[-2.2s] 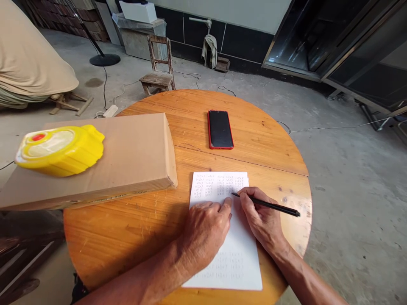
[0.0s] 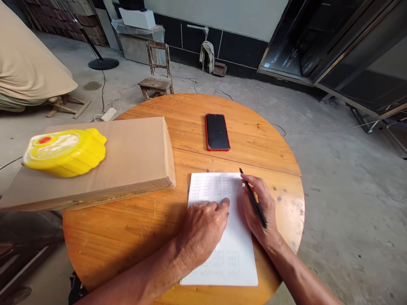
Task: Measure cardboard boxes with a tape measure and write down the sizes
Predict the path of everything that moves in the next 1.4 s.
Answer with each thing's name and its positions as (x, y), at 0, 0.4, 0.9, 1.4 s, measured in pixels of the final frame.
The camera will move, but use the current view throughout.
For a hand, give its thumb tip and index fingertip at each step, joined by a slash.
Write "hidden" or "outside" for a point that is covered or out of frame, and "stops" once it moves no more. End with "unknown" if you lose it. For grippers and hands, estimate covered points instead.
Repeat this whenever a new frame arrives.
black pen: (254, 200) (233, 204) stops
left hand: (222, 213)/(228, 203) (221, 212)/(227, 206) (222, 212)/(229, 205) (203, 270)/(216, 239)
right hand: (246, 190)/(240, 178) (247, 195)/(230, 185) (250, 195)/(238, 182) (249, 195)/(238, 184)

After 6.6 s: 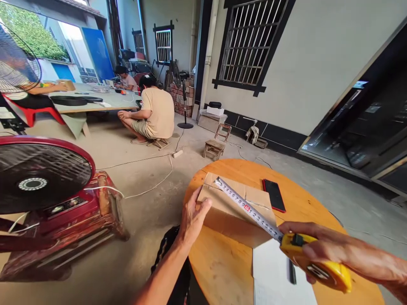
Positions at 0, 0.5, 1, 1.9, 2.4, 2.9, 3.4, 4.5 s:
yellow tape measure: (316, 263) (310, 237) (305, 216) (309, 244) (307, 280) outside (296, 242) outside
brown cardboard box: (235, 210) (236, 211) (232, 210) (233, 210) (232, 209) (232, 208) (225, 206) (234, 212)
left hand: (211, 198)/(208, 186) (210, 198)/(209, 185) (209, 197)/(209, 185) (210, 197)/(210, 186) (209, 197)/(212, 190) (205, 197)/(200, 185) (201, 210)/(187, 191) outside/(192, 279)

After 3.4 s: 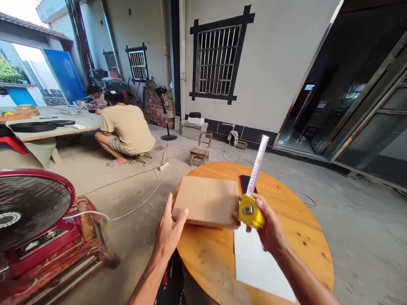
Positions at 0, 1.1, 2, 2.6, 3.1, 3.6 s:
yellow tape measure: (251, 213) (219, 233) outside outside (229, 215) (215, 180)
brown cardboard box: (207, 202) (215, 207) stops
left hand: (183, 208)/(171, 195) (184, 300)/(182, 269) (191, 287)/(185, 239) outside outside outside
right hand: (253, 199)/(248, 197) (224, 242)/(213, 258) unknown

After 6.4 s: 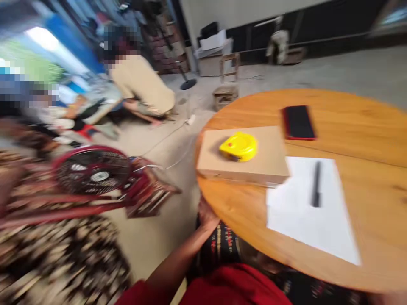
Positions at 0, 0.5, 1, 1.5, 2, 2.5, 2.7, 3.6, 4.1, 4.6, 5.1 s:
black pen: (317, 184) (317, 184) (317, 184) outside (367, 239) (367, 238) (373, 240) outside (387, 190) (382, 193) (376, 191)
brown cardboard box: (242, 158) (242, 158) (242, 158) (242, 158) (242, 158) (222, 150) (218, 149) stops
white paper with handwritten numbers: (308, 206) (308, 206) (308, 206) (308, 206) (300, 198) (299, 200) (301, 202) stops

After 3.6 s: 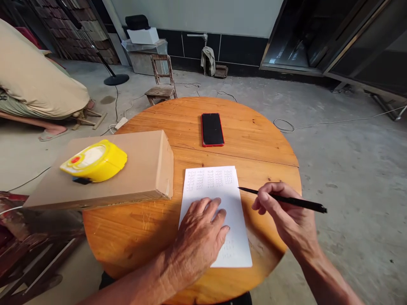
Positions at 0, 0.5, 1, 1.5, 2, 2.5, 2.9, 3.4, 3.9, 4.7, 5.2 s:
black pen: (284, 200) (268, 200) (270, 202) (269, 201) (267, 201) (268, 202) (273, 203) stops
left hand: (222, 223)/(227, 215) (218, 206)/(226, 199) (219, 206)/(226, 195) (218, 205)/(226, 195) (218, 206)/(225, 200) (218, 207)/(225, 201) (220, 205)/(226, 194) stops
right hand: (263, 194)/(258, 196) (240, 187)/(234, 186) (237, 188)/(232, 188) (235, 188)/(229, 188) (234, 188)/(229, 188) (233, 189)/(229, 190) (237, 188)/(232, 188) stops

